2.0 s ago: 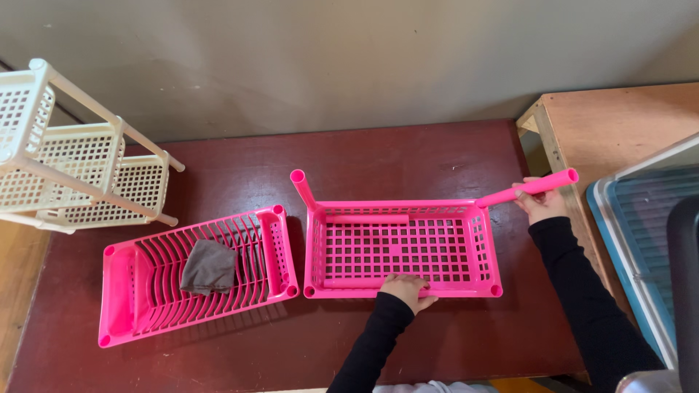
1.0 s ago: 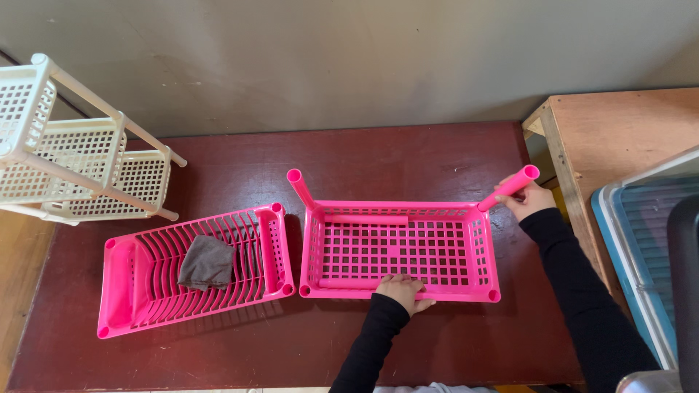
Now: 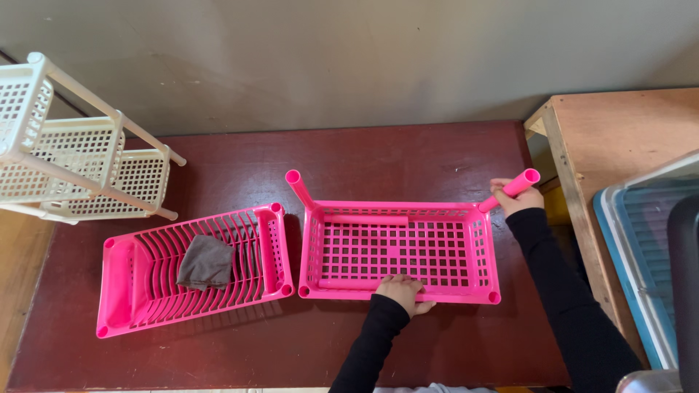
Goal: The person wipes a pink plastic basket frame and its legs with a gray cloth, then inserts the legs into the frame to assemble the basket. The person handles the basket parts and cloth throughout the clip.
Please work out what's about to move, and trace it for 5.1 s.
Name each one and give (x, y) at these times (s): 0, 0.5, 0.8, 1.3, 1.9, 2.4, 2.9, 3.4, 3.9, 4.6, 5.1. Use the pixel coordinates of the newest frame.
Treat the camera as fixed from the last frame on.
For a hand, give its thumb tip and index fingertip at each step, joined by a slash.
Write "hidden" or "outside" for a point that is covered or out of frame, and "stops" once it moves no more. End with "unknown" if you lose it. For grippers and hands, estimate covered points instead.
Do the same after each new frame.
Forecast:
pink plastic tube leg: (366, 283) (366, 283) (366, 283) (366, 283) (366, 283) (366, 283) (366, 283) (375, 282) (375, 280) (286, 266) (305, 288)
left hand: (433, 306)/(418, 291) (435, 305)/(419, 290) (436, 305)/(420, 291) (436, 305)/(420, 288) (436, 307)/(421, 290) (434, 304)/(421, 286) (376, 276)/(368, 258) (382, 278)/(373, 274) (389, 294)/(372, 271) (313, 263)/(307, 273) (330, 286)/(323, 284)
right hand: (493, 192)/(494, 187) (496, 190)/(494, 185) (497, 194)/(489, 192) (499, 195)/(491, 193) (496, 195)/(488, 193) (491, 191)/(495, 180) (479, 232)/(511, 209) (415, 265)/(412, 258) (422, 264)/(420, 251) (400, 275)/(408, 283) (401, 276)/(409, 284)

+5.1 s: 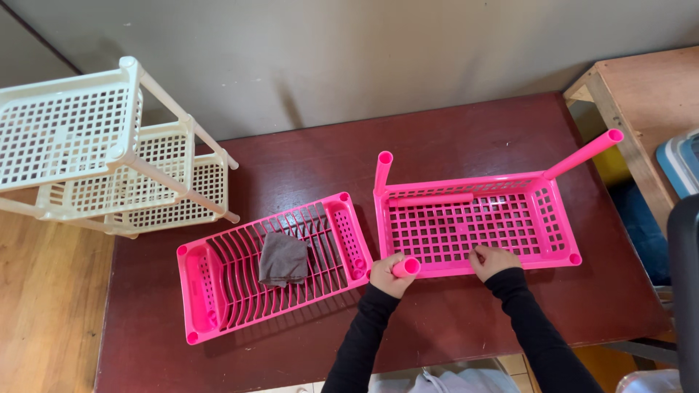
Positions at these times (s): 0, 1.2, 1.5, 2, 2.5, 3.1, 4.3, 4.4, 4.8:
left hand: (416, 267)/(408, 266) (409, 263)/(398, 272) (411, 266)/(402, 267) (411, 251)/(402, 266) (404, 249)/(400, 265) (404, 252)/(398, 266) (407, 252)/(401, 264) (403, 244)/(399, 260) (414, 258)/(404, 270)

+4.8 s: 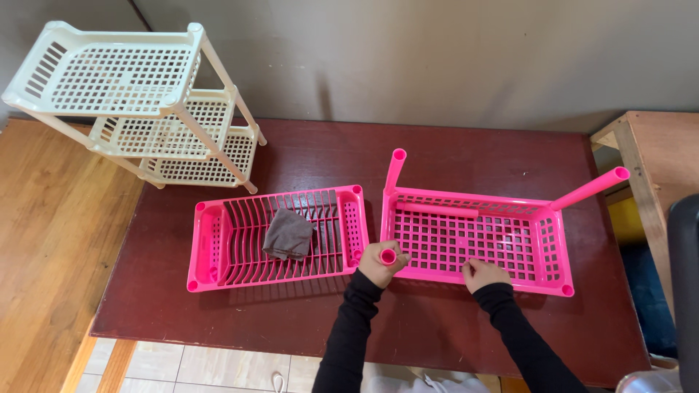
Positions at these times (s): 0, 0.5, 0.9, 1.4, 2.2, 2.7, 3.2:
pink plastic tube leg: (437, 210) (437, 210) (437, 210) (440, 208) (443, 228) (481, 239) (551, 264)
left hand: (408, 256)/(397, 266) (403, 245)/(399, 261) (412, 262)/(397, 267) (401, 266)/(394, 253) (400, 273)/(389, 252) (423, 289)/(380, 270) (487, 300)/(486, 267)
right hand: (466, 263)/(472, 271) (466, 266)/(471, 272) (467, 269)/(472, 274) (472, 231)/(476, 212) (472, 248)/(472, 233) (504, 264)/(507, 251) (561, 262)/(567, 251)

